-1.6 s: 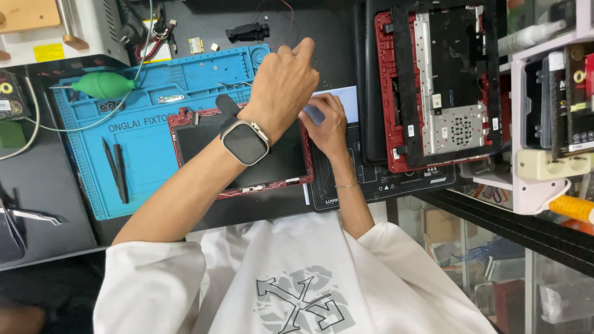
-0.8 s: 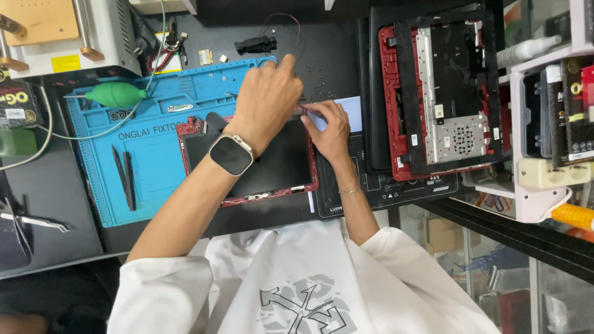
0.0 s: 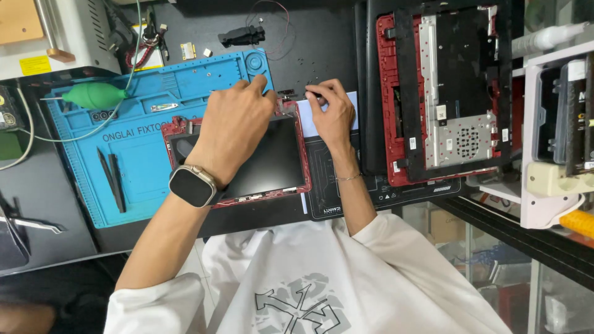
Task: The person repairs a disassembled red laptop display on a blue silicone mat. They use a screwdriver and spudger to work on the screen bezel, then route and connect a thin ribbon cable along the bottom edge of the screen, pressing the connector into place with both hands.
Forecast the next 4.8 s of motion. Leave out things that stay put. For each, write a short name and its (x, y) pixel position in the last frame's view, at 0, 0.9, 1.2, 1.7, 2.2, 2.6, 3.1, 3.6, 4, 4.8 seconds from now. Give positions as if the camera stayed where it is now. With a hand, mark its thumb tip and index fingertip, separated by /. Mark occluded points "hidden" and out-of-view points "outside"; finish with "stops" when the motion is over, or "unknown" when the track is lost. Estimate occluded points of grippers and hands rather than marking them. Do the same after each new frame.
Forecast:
black-handled screwdriver: (281, 96) (301, 95) (307, 95) hidden hidden hidden hidden (278, 119) (247, 118) (168, 168)
left hand: (259, 109)/(260, 105) (282, 112)/(280, 109) (290, 106)/(285, 110) (302, 104)/(299, 101) (297, 104)/(296, 103) (299, 99)/(298, 96) (287, 109)/(290, 96) (265, 101)/(265, 96) (243, 105)/(232, 105) (166, 184)/(171, 188)
right hand: (307, 95)/(309, 88) (308, 95)/(307, 87) (308, 97)/(304, 89) (301, 104)/(306, 95) (293, 112)/(300, 100) (293, 124)/(297, 114) (294, 123)/(296, 119) (293, 126)/(294, 119) (299, 115)/(299, 109) (288, 109)/(294, 95)

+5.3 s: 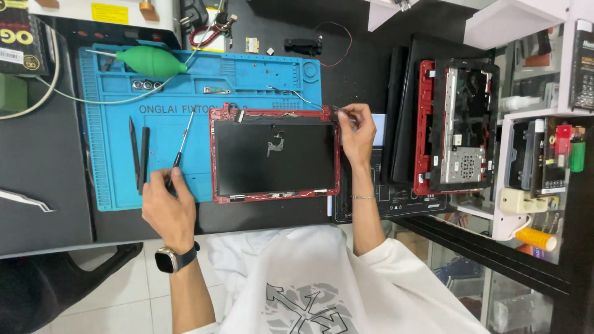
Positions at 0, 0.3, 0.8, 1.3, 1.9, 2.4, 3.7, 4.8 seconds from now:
black-handled screwdriver: (180, 153) (182, 157) (211, 160) (211, 160) (211, 160) (211, 160) (211, 160) hidden
metal hinge with black bracket: (276, 141) (276, 141) (276, 141) (279, 133) (280, 139) (237, 93) (230, 85) (230, 85)
metal hinge with black bracket: (340, 115) (343, 118) (310, 139) (292, 131) (291, 135) (238, 80) (240, 86) (240, 86)
thin white and black antenna wires: (296, 93) (296, 93) (296, 93) (296, 93) (296, 93) (298, 99) (329, 97) (351, 89)
left hand: (176, 170)/(171, 175) (184, 172)/(176, 180) (263, 150)/(260, 138) (282, 132)/(277, 119) (290, 132)/(285, 129) (231, 84)/(226, 85) (262, 115)/(263, 114) (229, 108)/(231, 105)
right hand: (341, 112)/(346, 110) (346, 113)/(350, 112) (317, 129)/(320, 124) (298, 126)/(303, 123) (298, 130)/(299, 124) (317, 111)/(317, 107) (326, 108)/(328, 108) (345, 94)/(344, 95)

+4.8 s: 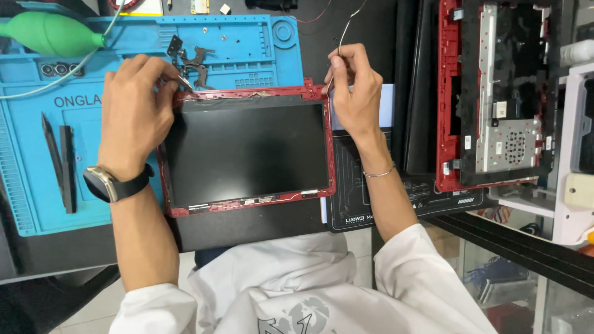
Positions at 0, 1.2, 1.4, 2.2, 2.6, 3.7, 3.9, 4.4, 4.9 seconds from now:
thin white and black antenna wires: (340, 46) (360, 55) (346, 61) (363, 145) (340, 139) (364, 178) (363, 175) (369, 182) (374, 196)
left hand: (170, 87)/(171, 84) (169, 88)/(169, 84) (168, 88)/(167, 84) (167, 89)/(167, 85) (169, 89)/(169, 85) (168, 93)/(170, 89) (170, 93)/(169, 89) (169, 95)/(170, 93) (176, 99)/(171, 87)
right hand: (334, 57)/(332, 59) (361, 55)/(351, 60) (347, 65)/(338, 67) (337, 135)/(339, 113) (338, 131)/(340, 127) (351, 163)/(347, 161) (349, 162)/(345, 160) (366, 167)/(360, 165) (371, 187)/(369, 184)

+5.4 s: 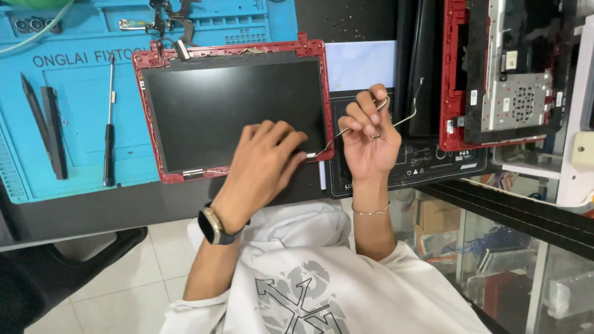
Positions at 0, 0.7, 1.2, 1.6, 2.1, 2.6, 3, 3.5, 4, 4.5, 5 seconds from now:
thin white and black antenna wires: (376, 116) (367, 151) (275, 182) (270, 163) (263, 124) (267, 121) (269, 125) (265, 170) (307, 183) (306, 189) (303, 206)
left hand: (301, 153)/(301, 139) (305, 152)/(302, 149) (270, 154)/(270, 148) (226, 159)/(222, 141) (233, 161)/(235, 155) (248, 159)/(249, 151) (262, 161)/(263, 158) (261, 155)/(258, 155) (237, 152)/(241, 148) (230, 151)/(230, 146) (233, 154)/(232, 147)
right hand: (386, 103)/(384, 103) (338, 139)/(338, 92) (285, 162)/(283, 150) (275, 163)/(271, 163) (281, 151)/(277, 151) (286, 144)/(282, 147) (287, 150)/(283, 150) (272, 153)/(270, 142) (273, 161)/(268, 153) (273, 166)/(272, 158) (273, 158)/(277, 155)

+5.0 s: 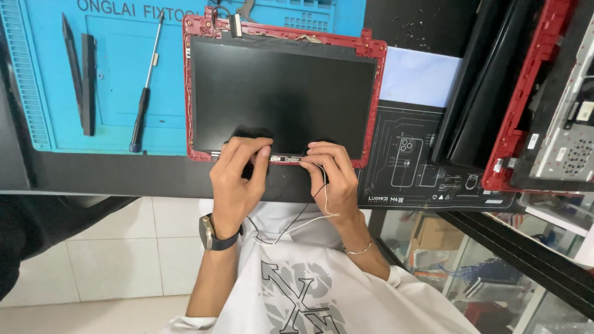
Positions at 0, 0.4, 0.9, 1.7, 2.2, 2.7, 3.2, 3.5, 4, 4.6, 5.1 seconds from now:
left hand: (265, 148)/(266, 142) (266, 148)/(267, 142) (265, 149)/(267, 144) (265, 151)/(266, 145) (266, 151)/(268, 146) (266, 153)/(267, 146) (198, 154)/(198, 144) (209, 160)/(205, 147) (208, 151)/(205, 146) (207, 148)/(204, 143) (205, 148)/(200, 143)

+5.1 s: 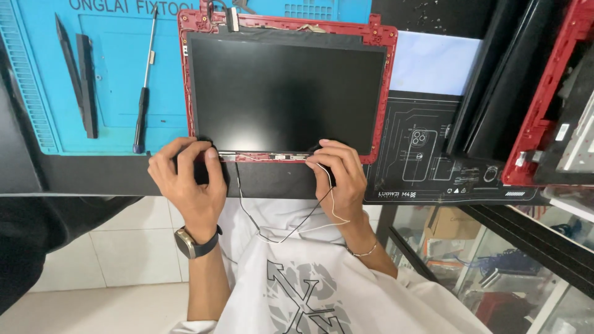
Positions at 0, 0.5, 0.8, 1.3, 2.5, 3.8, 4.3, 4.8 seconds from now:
thin white and black antenna wires: (334, 221) (338, 222) (341, 219) (335, 220) (346, 227) stops
left hand: (211, 150)/(205, 145) (209, 149)/(205, 143) (210, 149)/(205, 145) (230, 155)/(225, 149) (275, 162)/(274, 157) stops

